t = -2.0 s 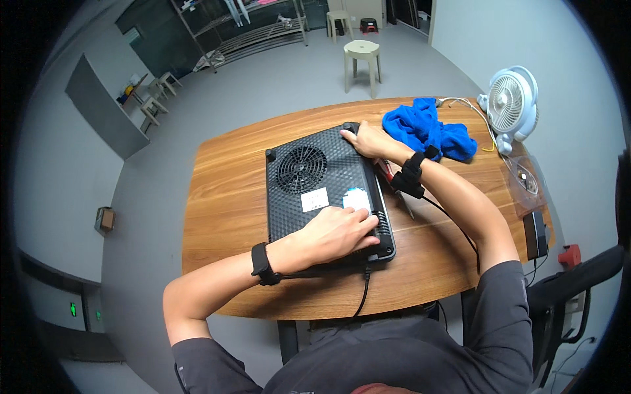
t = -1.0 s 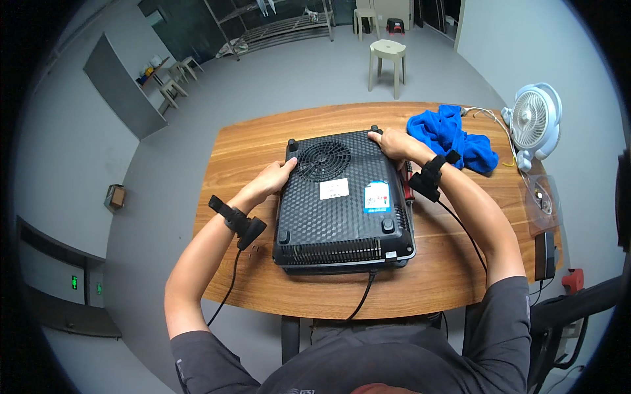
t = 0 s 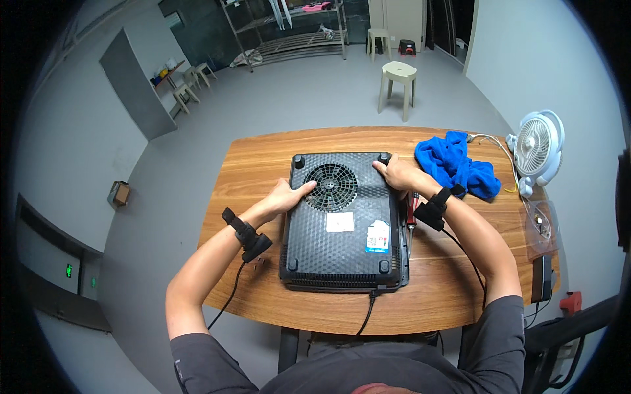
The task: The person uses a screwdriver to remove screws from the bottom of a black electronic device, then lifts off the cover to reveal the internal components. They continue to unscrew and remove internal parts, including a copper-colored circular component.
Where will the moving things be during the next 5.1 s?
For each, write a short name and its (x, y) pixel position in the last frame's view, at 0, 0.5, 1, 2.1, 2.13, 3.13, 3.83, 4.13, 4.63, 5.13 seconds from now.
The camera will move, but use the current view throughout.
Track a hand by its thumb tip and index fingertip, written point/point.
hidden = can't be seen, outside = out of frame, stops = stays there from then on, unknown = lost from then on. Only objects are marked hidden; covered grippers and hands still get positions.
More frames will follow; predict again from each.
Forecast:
black induction cooker housing with copper coil: (340, 217) (346, 222) (351, 219) (377, 222) (378, 221) (289, 210) (286, 207) (290, 208) (293, 217) (295, 220)
left hand: (316, 184)/(306, 190) (320, 187)/(311, 196) (320, 183)/(313, 191) (330, 176)/(343, 182) (326, 173)/(338, 178) (297, 162)/(306, 171) (292, 175)/(298, 184) stops
right hand: (373, 161)/(396, 164) (376, 161)/(397, 165) (385, 157)/(392, 160) (403, 125)/(410, 133) (399, 124)/(408, 131) (256, 123)/(276, 133) (281, 101)/(293, 107) (376, 130)/(373, 135) (368, 157)/(359, 163) (376, 159)/(367, 164)

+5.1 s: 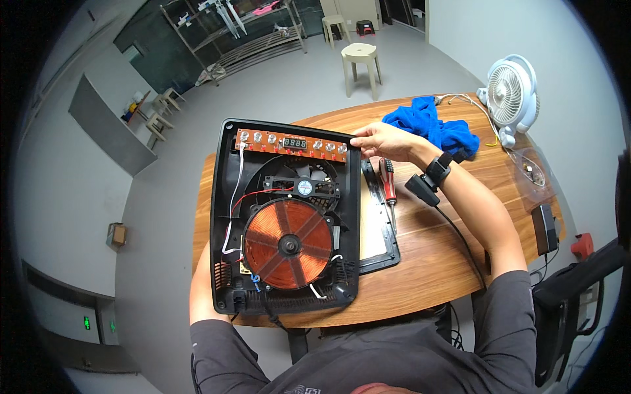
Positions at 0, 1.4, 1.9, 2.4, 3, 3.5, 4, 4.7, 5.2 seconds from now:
black induction cooker housing with copper coil: (286, 219) (306, 214) (311, 216) (313, 221) (314, 219) (304, 226) (304, 226) (318, 215) (310, 219)
left hand: (272, 174)/(278, 182) (238, 157)/(256, 172) (256, 167)/(261, 179) (261, 175)/(263, 188) (258, 170)/(259, 181) (233, 217)/(236, 205) (232, 256)/(232, 253) (240, 254)/(239, 252) (259, 231)/(251, 240)
right hand: (350, 141)/(344, 148) (360, 132)/(360, 142) (367, 130)/(360, 140) (368, 142)/(364, 145) (312, 147)/(314, 149) (228, 210)/(242, 213) (230, 233)/(238, 232) (357, 176)/(375, 172) (366, 204)/(383, 208)

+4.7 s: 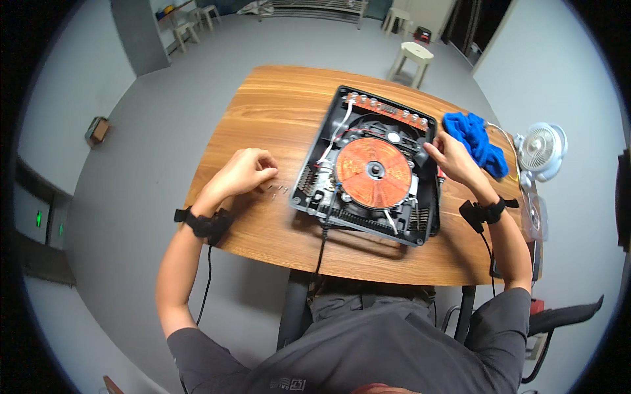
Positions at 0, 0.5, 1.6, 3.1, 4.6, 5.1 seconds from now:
red-handled screwdriver: (441, 174) (441, 174) (441, 174) (478, 129) (386, 201) (394, 190)
left hand: (276, 171)/(272, 170) (310, 154)/(292, 162) (310, 168)/(289, 176) (322, 166)/(301, 172) (324, 170)/(311, 171) (327, 160)/(309, 159)
right hand: (424, 145)/(437, 150) (421, 172)/(427, 183) (423, 159)/(428, 169) (466, 110)/(479, 99) (382, 198)/(381, 162) (375, 186)/(384, 151)

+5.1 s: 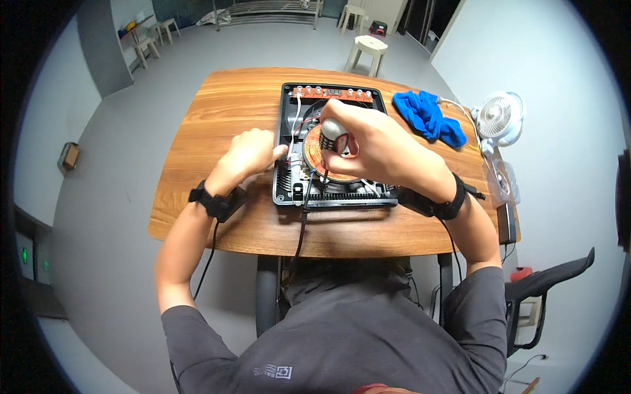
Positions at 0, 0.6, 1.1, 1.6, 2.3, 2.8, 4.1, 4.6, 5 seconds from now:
black induction cooker housing with copper coil: (330, 148) (346, 155) stops
red-handled screwdriver: (332, 144) (324, 138) (323, 144) (320, 151) (315, 150) (314, 148) (326, 145) (325, 141) (319, 142)
left hand: (285, 149)/(269, 151) (317, 158)/(317, 146) (321, 159)/(319, 148) (316, 157)/(312, 147) (310, 163)/(307, 145) (311, 160)/(311, 144) (319, 157)/(318, 148) (319, 160)/(316, 144) (316, 156)/(312, 141)
right hand: (326, 157)/(330, 124) (317, 148)/(327, 124) (318, 136)/(321, 123) (318, 126)/(321, 119) (313, 136)/(325, 125) (321, 136)/(322, 122) (317, 139)/(319, 120) (319, 137)/(327, 106) (312, 130)/(324, 100)

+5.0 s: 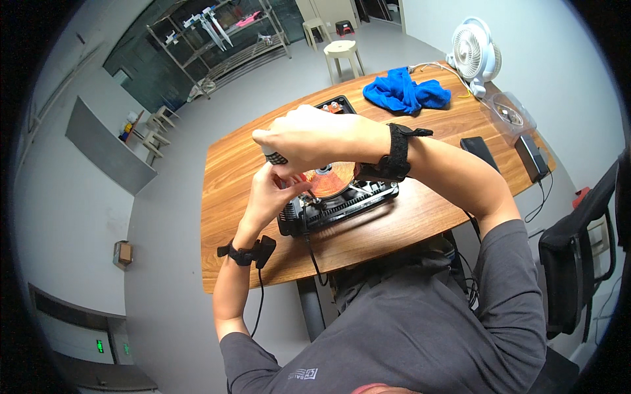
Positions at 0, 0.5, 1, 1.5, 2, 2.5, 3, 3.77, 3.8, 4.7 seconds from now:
red-handled screwdriver: (291, 175) (289, 169) (286, 164) (275, 144) (293, 142) (340, 102) (339, 110) (336, 108) (336, 108) (330, 111)
left hand: (304, 184)/(296, 173) (306, 184)/(299, 175) (312, 203)/(312, 191) (274, 192)/(273, 186) (261, 206)/(258, 203) (271, 183)/(268, 179) (330, 126)/(329, 109) (339, 119)/(337, 113) (339, 119)/(337, 113) (339, 120)/(332, 115)
right hand: (275, 171)/(275, 142) (275, 169)/(281, 141) (271, 157)/(277, 133) (261, 140)/(271, 112) (279, 134)/(293, 114) (325, 90)/(337, 75) (324, 99)/(336, 82) (324, 100)/(335, 83) (324, 100)/(334, 83) (315, 99)/(326, 91)

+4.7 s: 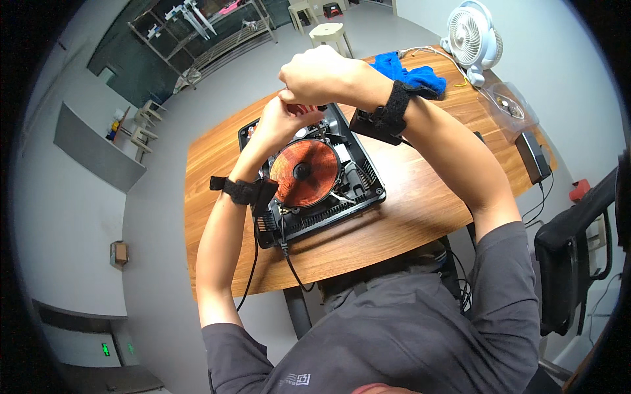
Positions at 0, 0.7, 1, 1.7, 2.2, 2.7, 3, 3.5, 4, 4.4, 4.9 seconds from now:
red-handled screwdriver: (306, 108) (307, 102) (305, 101) (303, 100) (300, 102) (299, 102) (298, 102) (299, 99) stops
right hand: (287, 97)/(300, 86) (295, 101)/(301, 78) (293, 97)/(298, 72) (290, 101)/(292, 73) (292, 105)/(294, 80) (287, 105)/(289, 79) (289, 101)/(293, 76) (288, 99)/(290, 72) stops

